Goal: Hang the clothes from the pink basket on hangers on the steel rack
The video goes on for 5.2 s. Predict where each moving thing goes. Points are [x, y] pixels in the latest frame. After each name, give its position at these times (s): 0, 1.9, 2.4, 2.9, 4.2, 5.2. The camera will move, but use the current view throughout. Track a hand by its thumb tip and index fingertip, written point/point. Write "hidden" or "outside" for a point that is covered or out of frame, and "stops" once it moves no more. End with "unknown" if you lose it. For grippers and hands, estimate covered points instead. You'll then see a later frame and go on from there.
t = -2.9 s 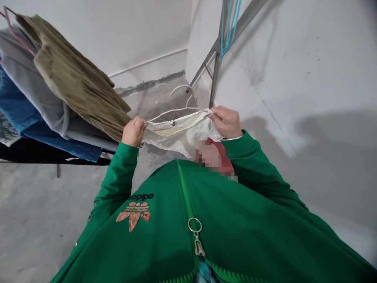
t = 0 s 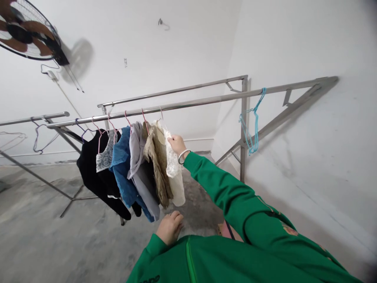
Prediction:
cream top with lace sleeves: [173, 165] [174, 148] stops
plain white short-sleeved top: hidden [242, 236] [273, 236] [224, 205] [206, 193] [225, 202]
left hand: [180, 225]/[183, 220] [203, 264]/[204, 268] [219, 250]/[220, 252] [222, 189]/[226, 199] [205, 171]/[204, 177] [200, 205]/[195, 197]
right hand: [168, 138]/[172, 143] [237, 244]/[239, 244] [281, 230]/[268, 225] [214, 236]/[210, 237] [204, 208]/[208, 193] [251, 185]/[242, 191]

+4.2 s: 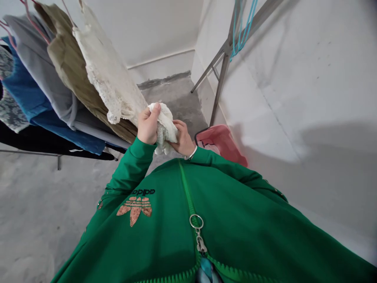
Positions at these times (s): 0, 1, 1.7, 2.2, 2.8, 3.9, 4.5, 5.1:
plain white short-sleeved top: [165, 127] [185, 131] [184, 132] [176, 137] [170, 145] hidden [166, 135] [179, 142]
turquoise hanger: [238, 30] [238, 30] [238, 30] [238, 30] outside [219, 89] [199, 133] [191, 127]
left hand: [159, 100]/[161, 109] [160, 141]/[158, 133] [146, 128]/[147, 127] [155, 123]/[151, 126] [173, 130]/[166, 140] unknown
right hand: [165, 142]/[170, 126] [213, 106]/[204, 115] [203, 111]/[198, 116] [198, 132]/[195, 131] [232, 25]/[243, 21] [228, 100]/[230, 93] [203, 130]/[199, 131] [197, 121]/[198, 117]

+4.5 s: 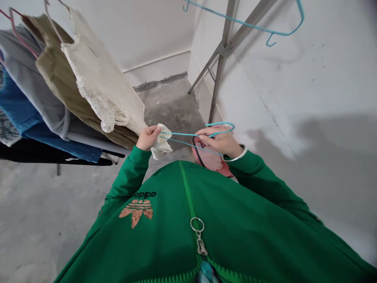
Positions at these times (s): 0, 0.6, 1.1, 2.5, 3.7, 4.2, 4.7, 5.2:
plain white short-sleeved top: [162, 141] [173, 148] [162, 144] [163, 138] [180, 136] [178, 141] [181, 143] [191, 144]
turquoise hanger: [194, 139] [188, 133] [186, 123] [167, 121] [184, 118] [180, 120] [188, 124] [192, 117]
left hand: [163, 126]/[164, 131] [170, 135]/[170, 136] [162, 130]/[161, 134] [149, 128]/[148, 128] [157, 131]/[155, 135] [152, 128]/[147, 134] [154, 131]/[153, 131] [151, 129]/[153, 130]
right hand: [198, 137]/[194, 138] [192, 128]/[193, 124] [175, 151]/[167, 143] [200, 125]/[194, 125] [210, 125]/[206, 127] [215, 132]/[212, 131] [209, 134]/[205, 137] [216, 132]/[212, 136]

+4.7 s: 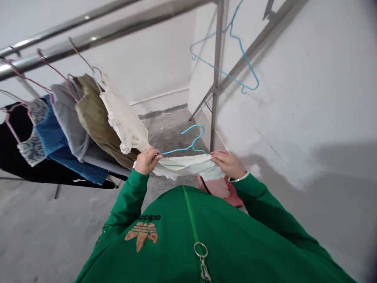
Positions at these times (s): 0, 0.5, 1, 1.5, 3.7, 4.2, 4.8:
plain white short-sleeved top: [186, 167] [192, 169] [202, 162] [161, 118] [145, 108] stops
turquoise hanger: [191, 149] [194, 144] [201, 119] [125, 59] hidden hidden hidden
white top with blue trim: [217, 187] [217, 187] [217, 187] [217, 187] hidden [214, 175] [208, 173]
left hand: [161, 154]/[160, 154] [158, 153]/[160, 154] [154, 159]/[156, 156] [153, 174]/[156, 172] [177, 208]/[178, 210] [182, 197]/[183, 199] [203, 161]/[208, 151]
right hand: [211, 159]/[208, 162] [217, 157]/[214, 161] [225, 144]/[222, 149] [154, 96]/[159, 101] unknown

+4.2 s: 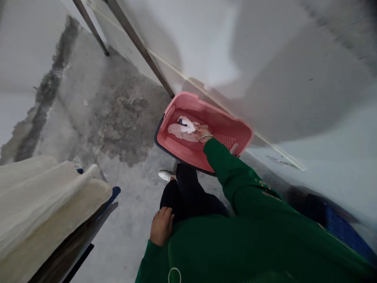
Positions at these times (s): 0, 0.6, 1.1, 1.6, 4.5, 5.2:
white top with blue trim: [186, 128] outside hidden hidden hidden outside
left hand: [170, 214]/[172, 210] outside unknown

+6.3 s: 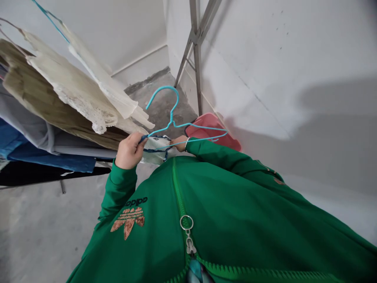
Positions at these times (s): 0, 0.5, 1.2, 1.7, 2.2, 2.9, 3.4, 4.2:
white top with blue trim: [156, 147] [162, 138] [157, 134] [166, 129] [170, 137] [171, 127] [196, 143] [137, 63]
turquoise hanger: [174, 130] [156, 127] [151, 121] [157, 119] [166, 119] [162, 113] [183, 111] outside
left hand: [145, 138]/[146, 141] [133, 140]/[133, 142] [131, 134]/[132, 131] [143, 134]/[139, 130] [140, 135]/[139, 135] [142, 122]/[142, 123] [156, 130]/[156, 124] [155, 149]/[157, 148]

